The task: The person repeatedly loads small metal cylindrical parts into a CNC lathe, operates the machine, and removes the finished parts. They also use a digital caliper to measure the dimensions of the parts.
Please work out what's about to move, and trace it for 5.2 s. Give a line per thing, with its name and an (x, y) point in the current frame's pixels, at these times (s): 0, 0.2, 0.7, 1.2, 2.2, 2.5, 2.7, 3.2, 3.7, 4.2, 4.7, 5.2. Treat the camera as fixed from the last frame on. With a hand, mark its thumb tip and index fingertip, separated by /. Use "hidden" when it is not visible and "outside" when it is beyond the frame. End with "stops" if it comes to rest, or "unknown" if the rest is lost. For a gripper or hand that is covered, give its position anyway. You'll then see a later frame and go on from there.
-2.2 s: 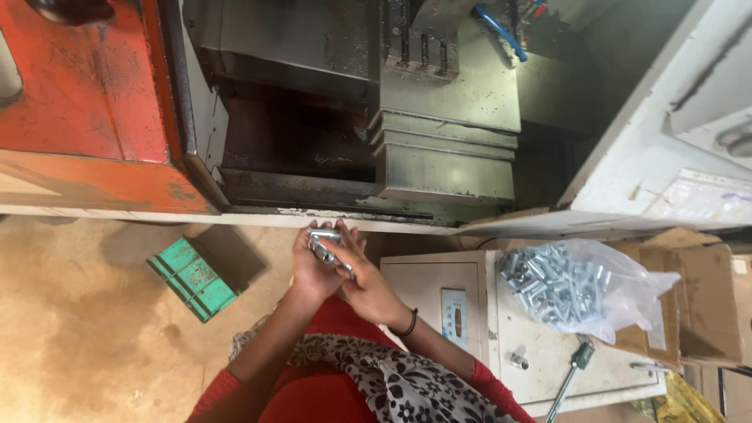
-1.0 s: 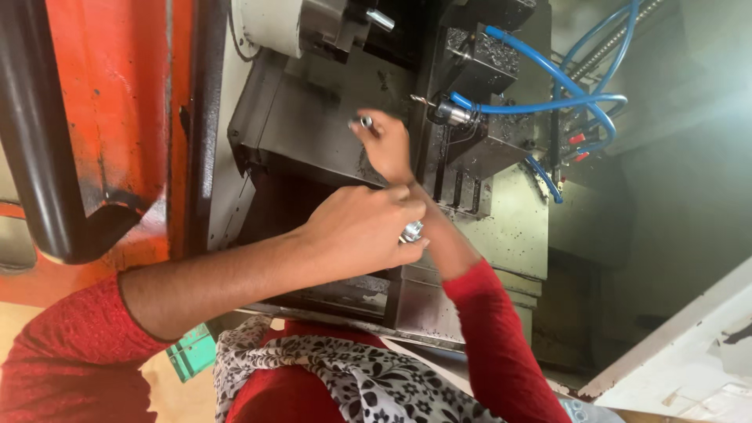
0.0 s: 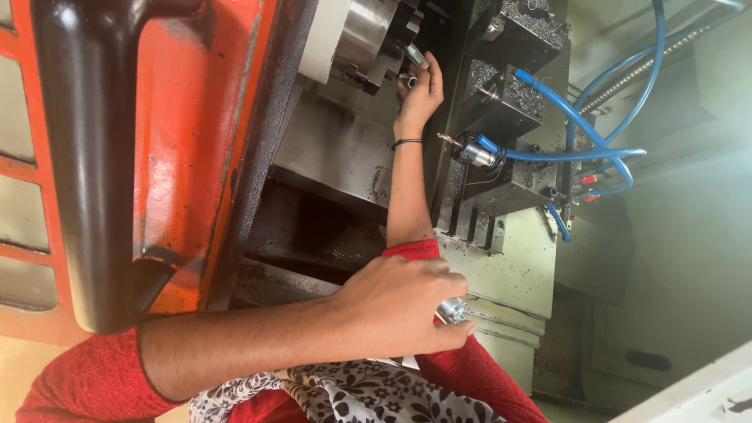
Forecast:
handful of small metal cylinders: (451, 310) (451, 311) (455, 316) (452, 337) (381, 343) outside outside outside outside outside outside outside
small silver metal cylinder: (408, 80) (408, 79) hidden hidden outside outside outside outside outside outside outside outside
left hand: (466, 332)/(443, 301) (466, 332)/(443, 301) (468, 341)/(451, 306) (464, 360)/(458, 319) (411, 361)/(394, 360) outside outside outside outside outside outside outside
right hand: (424, 66)/(427, 53) (424, 59)/(426, 45) (427, 52)/(413, 68) (426, 48)/(417, 51) outside outside outside outside outside outside outside outside

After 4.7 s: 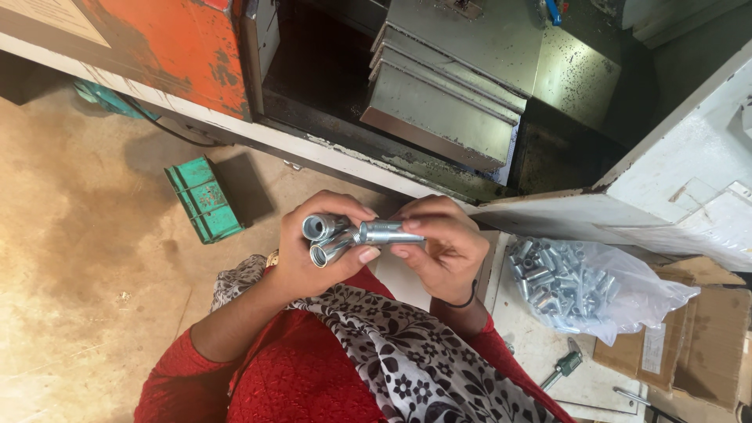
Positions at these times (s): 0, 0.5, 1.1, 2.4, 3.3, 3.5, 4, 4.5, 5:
handful of small metal cylinders: (327, 239) (325, 209) (384, 210) (349, 179) outside outside outside (447, 9) (448, 20)
small silver metal cylinder: (391, 233) (416, 210) (520, 325) (531, 300) stops
small silver metal cylinder: hidden hidden hidden (441, 148) outside outside outside outside outside
left hand: (373, 252)/(363, 215) (366, 220)/(356, 201) (393, 189)/(405, 188) (360, 147)/(377, 161) (406, 4)/outside (404, 6)/outside (401, 13)/outside (405, 25)/(422, 8) (406, 31)/(420, 13)
right hand: (396, 253)/(407, 227) (413, 227)/(422, 211) (519, 324)/(526, 333) (437, 155)/(442, 131) outside outside outside outside outside

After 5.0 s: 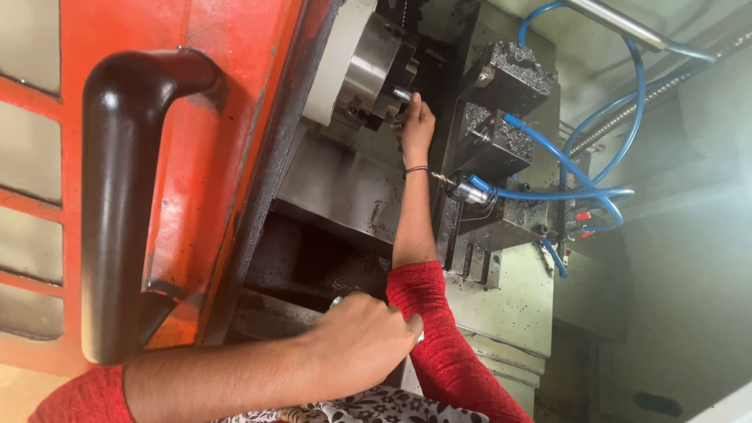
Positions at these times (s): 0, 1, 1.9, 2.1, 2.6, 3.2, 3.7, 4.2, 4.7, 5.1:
handful of small metal cylinders: (418, 336) (404, 376) outside outside outside outside outside outside outside outside
small silver metal cylinder: hidden (650, 411) outside outside hidden hidden hidden outside stops
left hand: (382, 346)/(393, 328) (408, 390)/(426, 357) outside outside outside outside outside outside outside outside
right hand: (418, 93)/(407, 111) (658, 397)/(732, 394) (711, 407)/outside outside outside outside outside outside outside outside

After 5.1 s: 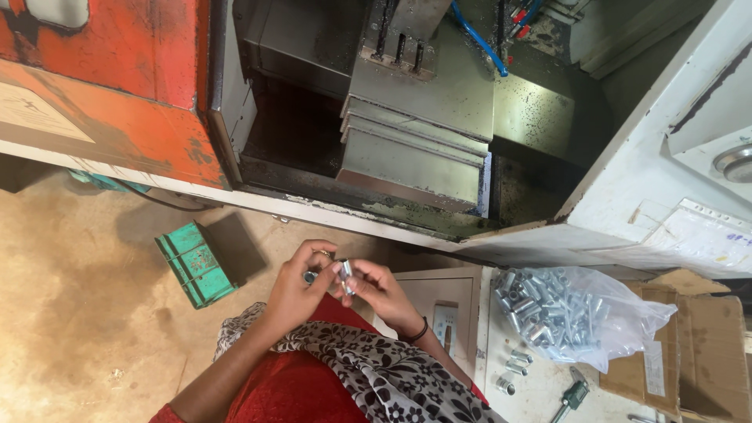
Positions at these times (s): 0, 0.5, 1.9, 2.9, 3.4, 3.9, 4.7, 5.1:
handful of small metal cylinders: (311, 276) (318, 286) (396, 54) (388, 48) (387, 40) (385, 45) (355, 82) (367, 238)
small silver metal cylinder: hidden hidden outside outside outside outside (521, 139) (587, 195)
small silver metal cylinder: (347, 277) (356, 266) outside outside outside outside hidden hidden
left hand: (337, 267)/(336, 250) (349, 284)/(346, 263) (406, 45)/(430, 9) (396, 17)/(397, 3) (396, 12)/outside (395, 16)/(401, 3) (372, 48)/(372, 28) (381, 224)/(387, 210)
right hand: (349, 278)/(335, 273) (357, 274)/(354, 261) outside outside outside outside (550, 151)/(529, 163) (712, 211)/outside

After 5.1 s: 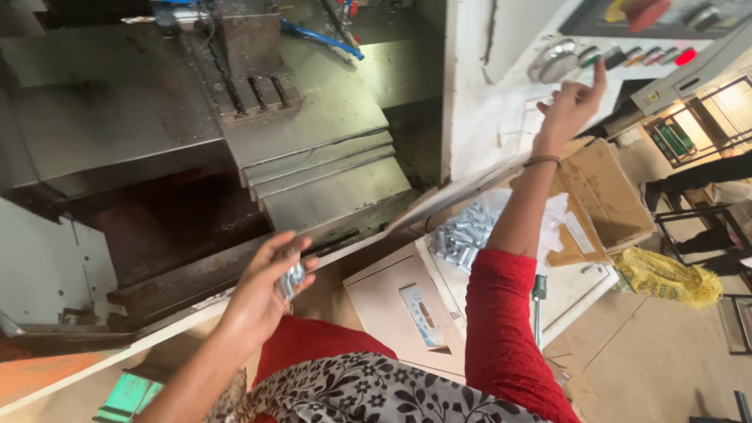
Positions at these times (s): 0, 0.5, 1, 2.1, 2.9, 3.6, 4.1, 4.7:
handful of small metal cylinders: (290, 276) (297, 306) (300, 315) (303, 322) (283, 351) (263, 365) (249, 339) (188, 238)
small silver metal cylinder: (458, 131) (540, 148) (496, 276) hidden hidden hidden hidden hidden
small silver metal cylinder: hidden hidden hidden hidden (244, 396) (216, 403) (225, 350) (209, 202)
left hand: (295, 257)/(296, 238) (293, 294)/(291, 273) (293, 301)/(292, 285) (301, 319)/(295, 296) (273, 334)/(266, 311) (248, 340)/(255, 327) (257, 325)/(266, 318) (189, 228)/(179, 202)
right hand: (567, 87)/(599, 63) (545, 134)/(545, 104) (488, 281)/(487, 265) (454, 270)/(447, 254) (295, 332)/(270, 317) (277, 342)/(272, 320) (280, 317)/(266, 301) (285, 206)/(269, 184)

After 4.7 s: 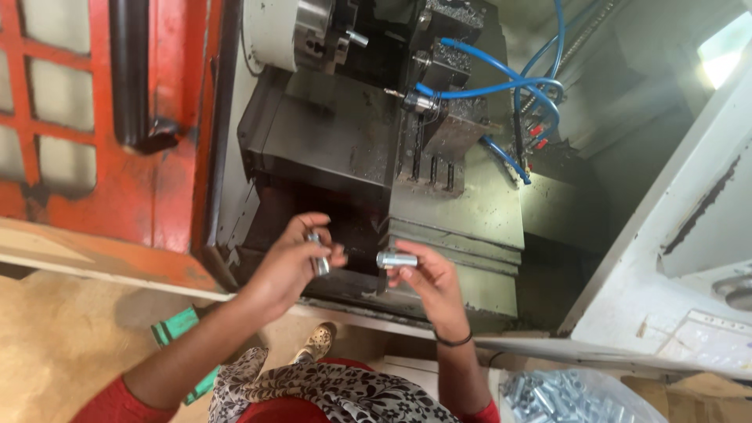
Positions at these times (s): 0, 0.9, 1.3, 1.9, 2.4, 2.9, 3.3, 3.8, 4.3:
handful of small metal cylinders: (318, 254) hidden hidden hidden hidden hidden (370, 134) (325, 274) (332, 314)
small silver metal cylinder: (357, 38) (357, 38) (375, 33) (363, 42) hidden hidden hidden (652, 252) (577, 289)
small silver metal cylinder: (397, 260) (386, 52) (384, 12) (362, 13) (361, 10) (366, 6) outside hidden hidden
left hand: (326, 248)/(327, 222) (345, 156)/(373, 132) (349, 165)/(367, 148) (351, 170)/(366, 156) (352, 185)/(369, 171) (353, 162)/(367, 150) (374, 140)/(385, 135) (337, 282)/(346, 275) (342, 325)/(356, 314)
right hand: (402, 270)/(398, 246) (380, 45)/(385, 41) (391, 32)/(393, 28) (374, 24)/(369, 22) (375, 19)/(366, 36) (370, 25)/(374, 17) (382, 157)/(382, 123) (657, 257)/(716, 234) (584, 301)/(606, 265)

